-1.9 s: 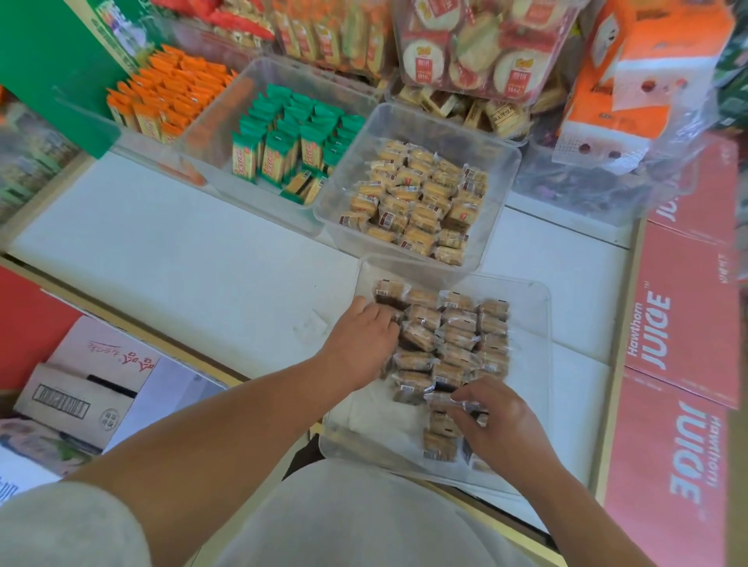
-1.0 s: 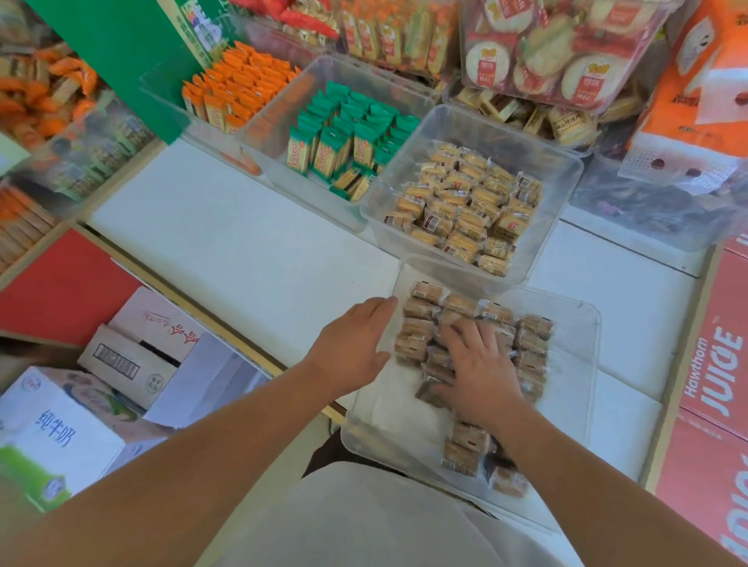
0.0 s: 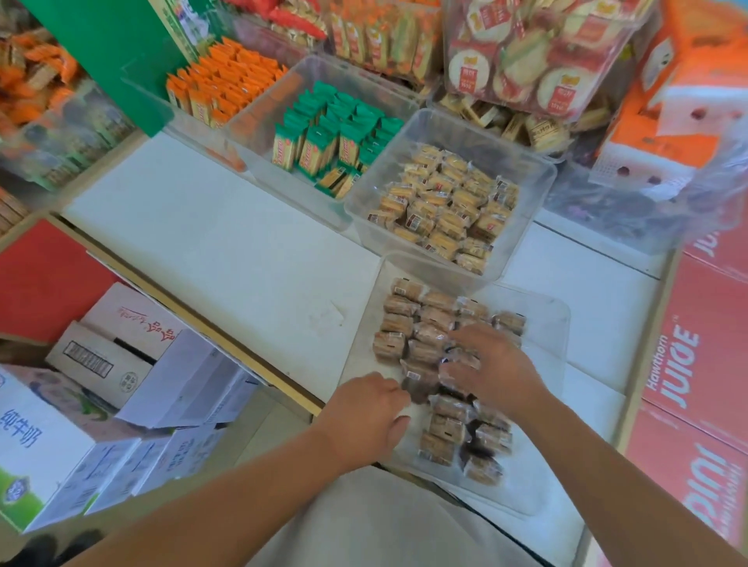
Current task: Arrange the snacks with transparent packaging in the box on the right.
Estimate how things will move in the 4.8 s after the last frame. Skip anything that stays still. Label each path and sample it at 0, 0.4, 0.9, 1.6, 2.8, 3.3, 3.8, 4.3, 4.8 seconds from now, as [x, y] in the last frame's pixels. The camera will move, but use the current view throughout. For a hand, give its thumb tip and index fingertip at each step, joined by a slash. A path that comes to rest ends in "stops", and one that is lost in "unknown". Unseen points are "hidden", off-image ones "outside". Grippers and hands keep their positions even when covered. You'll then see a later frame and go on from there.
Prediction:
brown snack in clear wrapper: [438, 448] [419, 421] [395, 389] [379, 386] [381, 376] [379, 384] stops
brown snack in clear wrapper: [446, 427] [463, 410] [447, 398] hidden [453, 410] [449, 411] [446, 413] [452, 404] [450, 407]
brown snack in clear wrapper: [483, 470] [483, 470] [483, 470] [483, 470] [474, 456] [398, 398] [406, 411] [411, 401] [411, 404]
left hand: [409, 418]/[403, 406] [470, 444]/[434, 393] [395, 398]/[385, 367] [351, 393]/[368, 381] [398, 433]/[396, 424] [372, 418]/[377, 411] [404, 435]/[399, 440] [423, 433]/[415, 416] [423, 421]/[416, 422]
right hand: [440, 366]/[445, 332] [480, 413]/[477, 402] [435, 419]/[451, 388] [399, 364]/[418, 363] [475, 457]/[462, 444] [408, 395]/[400, 377] [468, 406]/[475, 424] [458, 448]/[445, 415] [458, 425]/[451, 408]

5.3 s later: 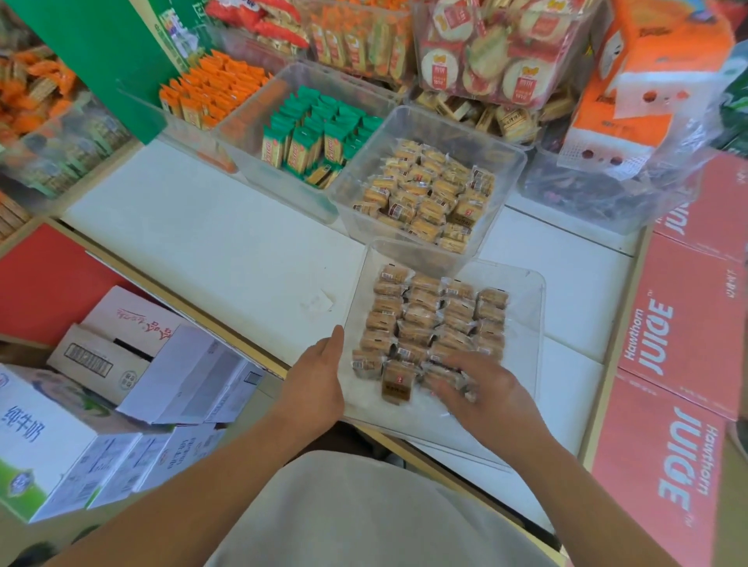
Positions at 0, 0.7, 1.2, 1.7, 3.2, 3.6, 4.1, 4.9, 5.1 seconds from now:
clear plastic box of brown snacks: [442, 348] [522, 367] [532, 373] [532, 371] [556, 322] [580, 260] [588, 250] stops
brown snack in clear wrapper: [443, 376] [522, 400] hidden hidden hidden hidden hidden hidden hidden
brown snack in clear wrapper: [399, 381] [399, 381] [481, 415] [489, 398] [532, 293] stops
left hand: [332, 376]/[336, 320] [420, 393]/[423, 338] [434, 402]/[432, 347] [468, 468]/[456, 375] [474, 366]/[450, 351] [497, 267]/[490, 267] [504, 248]/[503, 236] [510, 256]/[514, 265] [506, 262]/[503, 260]
right hand: [436, 387]/[440, 364] [457, 461]/[472, 447] [479, 416]/[484, 385] [483, 406]/[488, 381] [504, 386]/[515, 388] [535, 296]/[542, 304] [508, 270]/[514, 261] [533, 268]/[537, 265] [532, 291]/[534, 273]

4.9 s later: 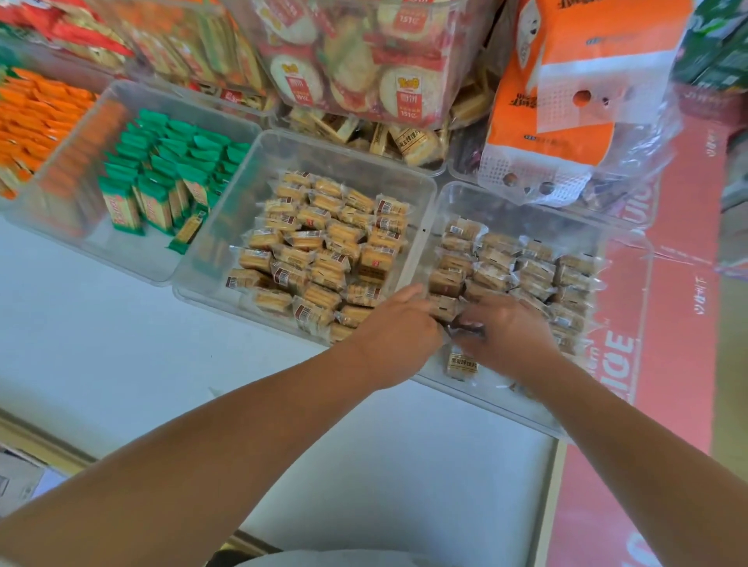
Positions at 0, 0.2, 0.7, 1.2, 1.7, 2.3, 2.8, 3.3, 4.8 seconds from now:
brown snack in clear wrapper: [463, 361] [464, 360] [465, 340] [469, 346] [469, 346] [469, 346] [463, 338] hidden hidden
yellow biscuit in clear wrapper: hidden hidden hidden hidden hidden hidden [354, 297] [354, 297] [339, 325]
left hand: [419, 337]/[429, 342] [419, 339]/[417, 333] [420, 319]/[420, 327] [436, 319]/[434, 321] [456, 326]/[448, 335] [427, 315]/[430, 322] [379, 331]/[390, 323] [332, 350]/[343, 336] [278, 274]/[289, 271]
right hand: [455, 338]/[461, 329] [458, 363]/[462, 334] [469, 351]/[482, 327] [536, 334]/[536, 328] [520, 375]/[538, 342] [509, 365]/[527, 348] [441, 358]/[441, 337] [404, 334]/[396, 339] [324, 321]/[356, 298]

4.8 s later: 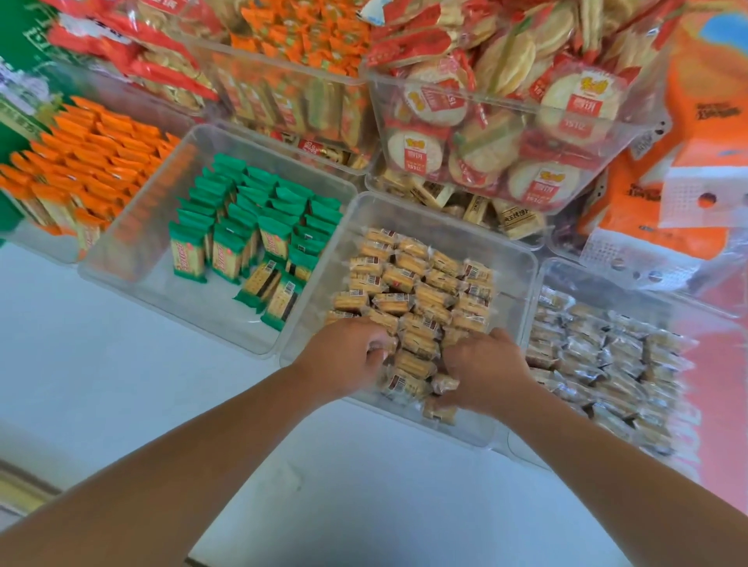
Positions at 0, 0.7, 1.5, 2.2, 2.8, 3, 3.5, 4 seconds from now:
yellow biscuit in clear wrapper: [441, 403] [403, 377] [356, 364] hidden hidden hidden hidden hidden
green-ended cracker packet: [259, 281] [259, 281] [259, 281] [259, 281] [265, 275] [261, 273] [216, 244] [209, 248]
left hand: [381, 348]/[388, 343] [369, 354]/[366, 328] [242, 347]/[251, 342] [208, 296]/[211, 283] [254, 298]/[258, 290] [249, 296]/[248, 284] [221, 281]/[227, 272] [254, 323]/[259, 330]
right hand: [428, 400]/[457, 374] [393, 388]/[421, 374] [357, 352]/[370, 359] [268, 289]/[279, 304] [279, 247]/[289, 254] [284, 253]/[292, 253] [252, 240]/[260, 228] [253, 229]/[269, 211]

